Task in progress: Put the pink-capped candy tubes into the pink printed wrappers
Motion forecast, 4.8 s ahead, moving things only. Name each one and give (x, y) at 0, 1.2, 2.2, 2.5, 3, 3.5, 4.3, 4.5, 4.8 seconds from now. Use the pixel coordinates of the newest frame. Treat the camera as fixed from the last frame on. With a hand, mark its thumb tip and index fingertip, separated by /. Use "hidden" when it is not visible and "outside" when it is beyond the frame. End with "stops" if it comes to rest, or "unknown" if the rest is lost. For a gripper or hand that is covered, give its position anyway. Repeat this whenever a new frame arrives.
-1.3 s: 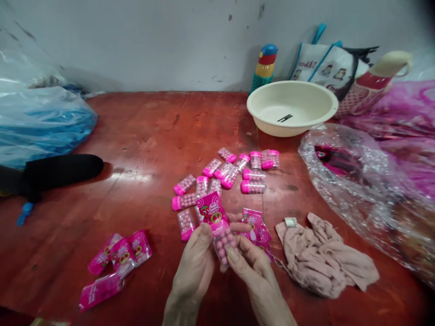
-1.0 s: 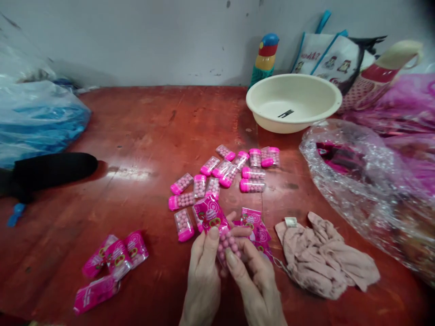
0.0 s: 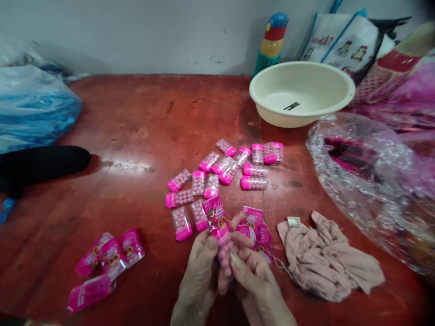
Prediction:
pink-capped candy tube: (226, 252) (228, 239) (222, 233) (226, 227) (219, 231) (229, 233) (125, 283) hidden hidden
pink printed wrapper: (216, 217) (218, 216) (214, 217) (224, 218) (214, 224) (229, 233) (129, 276) (124, 278) (116, 282)
left hand: (218, 233)/(230, 226) (219, 222)/(231, 212) (218, 223)/(229, 217) (230, 227)/(242, 221) (221, 226)/(226, 220) (226, 235)/(233, 224) (126, 275)/(119, 260) unknown
right hand: (234, 254)/(224, 268) (235, 250)/(230, 239) (228, 253)/(224, 236) (234, 246)/(229, 236) (222, 243)/(215, 246) (234, 249)/(230, 253) (209, 295)/(192, 290) (257, 268)/(246, 253) (296, 265)/(303, 243)

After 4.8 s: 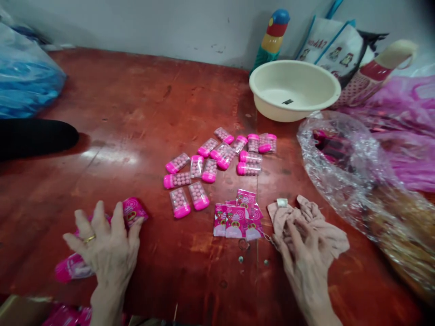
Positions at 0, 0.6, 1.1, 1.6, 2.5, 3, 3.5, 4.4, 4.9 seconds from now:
pink printed wrapper: (118, 249) (99, 258) stops
pink printed wrapper: (235, 222) (235, 222) (235, 222) (232, 216) (258, 215) (258, 217) (236, 226) (228, 219) (228, 217)
left hand: (142, 220)/(125, 203) (301, 249)/(309, 239) (238, 232)/(249, 218) (219, 227)/(223, 222) (231, 214)/(231, 203) (232, 210)/(229, 199) (240, 217)/(238, 224) (223, 213)/(215, 211) (218, 211)/(217, 217)
right hand: (282, 236)/(288, 219) (309, 252)/(307, 237) (292, 234)/(288, 220) (242, 228)/(234, 220) (261, 218)/(260, 213) (261, 218)/(255, 217) (240, 227)/(234, 235) (242, 218)/(241, 235) (235, 218)/(235, 229)

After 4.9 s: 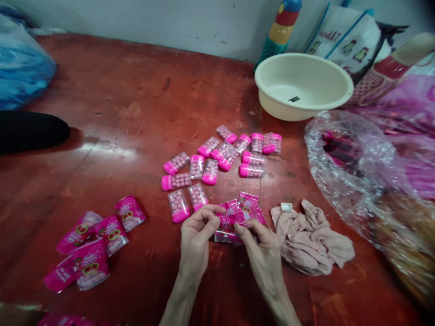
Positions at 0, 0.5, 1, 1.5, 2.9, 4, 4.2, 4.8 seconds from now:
pink printed wrapper: (230, 224) (220, 221) (150, 220) (157, 215) (178, 210) (180, 219) (180, 217) (175, 212)
pink-capped candy tube: (198, 197) (198, 197) (195, 201) (202, 201) (217, 216) (182, 254) (188, 252) (217, 223)
left hand: (219, 218)/(218, 225) (221, 220)/(221, 215) (153, 212)/(151, 211) (146, 210)/(146, 209) (175, 206)/(181, 204) (174, 209)/(186, 207) (179, 213)/(184, 213) (177, 213)/(182, 204)
right hand: (237, 226)/(237, 236) (236, 227)/(236, 247) (206, 210)/(185, 195) (207, 216)/(206, 201) (217, 222)/(223, 212) (181, 272)/(188, 239) (191, 272)/(199, 234) (212, 235)/(224, 217)

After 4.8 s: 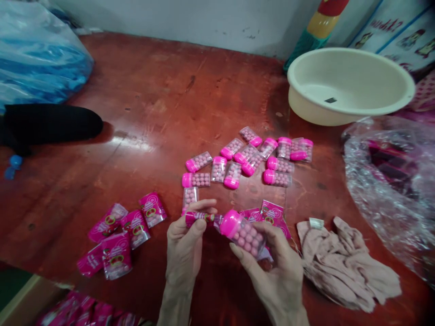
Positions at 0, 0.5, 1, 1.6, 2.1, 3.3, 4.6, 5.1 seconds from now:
pink printed wrapper: (203, 218) (210, 218) (212, 219) (208, 213) (220, 217) (225, 218) (231, 237) (155, 246)
pink-capped candy tube: (242, 233) (250, 229) (245, 232) (241, 233) (246, 248) (245, 247) (234, 242) hidden
left hand: (204, 218)/(209, 210) (211, 221)/(213, 212) (213, 218)/(216, 207) (221, 218)/(202, 199) (235, 232)/(236, 231) (239, 242)/(239, 243) (235, 251)/(241, 255) (132, 267)/(127, 257)
right hand: (237, 245)/(251, 228) (245, 239)/(257, 225) (240, 244)/(250, 228) (235, 244)/(246, 229) (240, 257)/(251, 241) (249, 260)/(249, 246) (218, 270)/(234, 264) (332, 271)/(326, 255)

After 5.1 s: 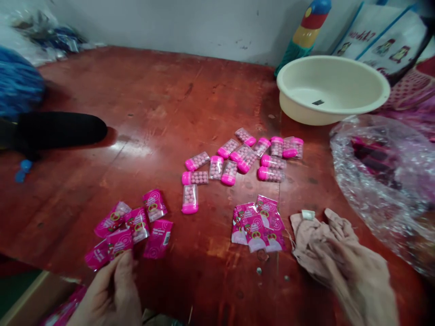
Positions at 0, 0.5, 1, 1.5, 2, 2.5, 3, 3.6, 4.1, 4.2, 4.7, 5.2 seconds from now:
pink printed wrapper: (158, 239) (158, 222) (151, 231) stops
pink printed wrapper: (256, 232) (256, 232) (261, 228) (251, 231) (246, 229) (242, 224) (240, 225) (242, 221) (237, 221) (236, 221) (212, 235) (139, 242)
left hand: (137, 257)/(132, 249) (177, 226)/(168, 209) (211, 240)/(214, 234) (244, 231)/(247, 233) (236, 223)/(238, 228) (230, 223)/(225, 218) (228, 221)/(227, 228) (239, 231)/(239, 227) (237, 229)/(241, 237) (241, 236)/(244, 234) (214, 221)/(215, 225) (149, 226)/(145, 227)
right hand: (323, 257)/(319, 245) (286, 237)/(290, 232) (264, 238)/(259, 230) (251, 239)/(252, 239) (248, 233)/(245, 231) (249, 230)/(246, 232) (249, 228)/(246, 230) (256, 226)/(250, 232) (250, 227)/(246, 233) (249, 227)/(245, 236) (237, 230)/(236, 247) (188, 212)/(185, 197)

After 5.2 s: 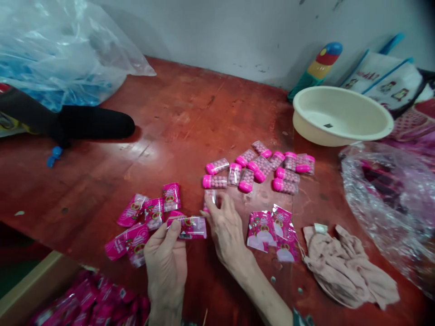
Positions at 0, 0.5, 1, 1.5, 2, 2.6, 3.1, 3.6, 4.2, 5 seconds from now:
pink printed wrapper: (188, 227) (189, 225) (208, 221) (212, 213) (216, 212) (217, 212) (218, 215) (216, 217) (217, 217) (219, 207)
pink-capped candy tube: (210, 201) (229, 217) (235, 228) (240, 226) (246, 224) (247, 228) (247, 227) (243, 227) (244, 228) (244, 224)
left hand: (180, 219)/(175, 219) (180, 217)/(178, 218) (200, 214)/(201, 210) (218, 211)/(208, 199) (227, 211)/(220, 196) (230, 218)/(212, 190) (207, 207)/(209, 207) (208, 207)/(214, 211) (217, 211)/(222, 211) (235, 216)/(237, 212)
right hand: (209, 211)/(207, 196) (232, 227)/(230, 212) (227, 237)/(233, 220) (237, 232)/(239, 215) (243, 227)/(243, 211) (237, 232)/(235, 220) (240, 231)/(236, 220) (237, 231)/(232, 223) (237, 231)/(231, 222) (237, 227)/(234, 230)

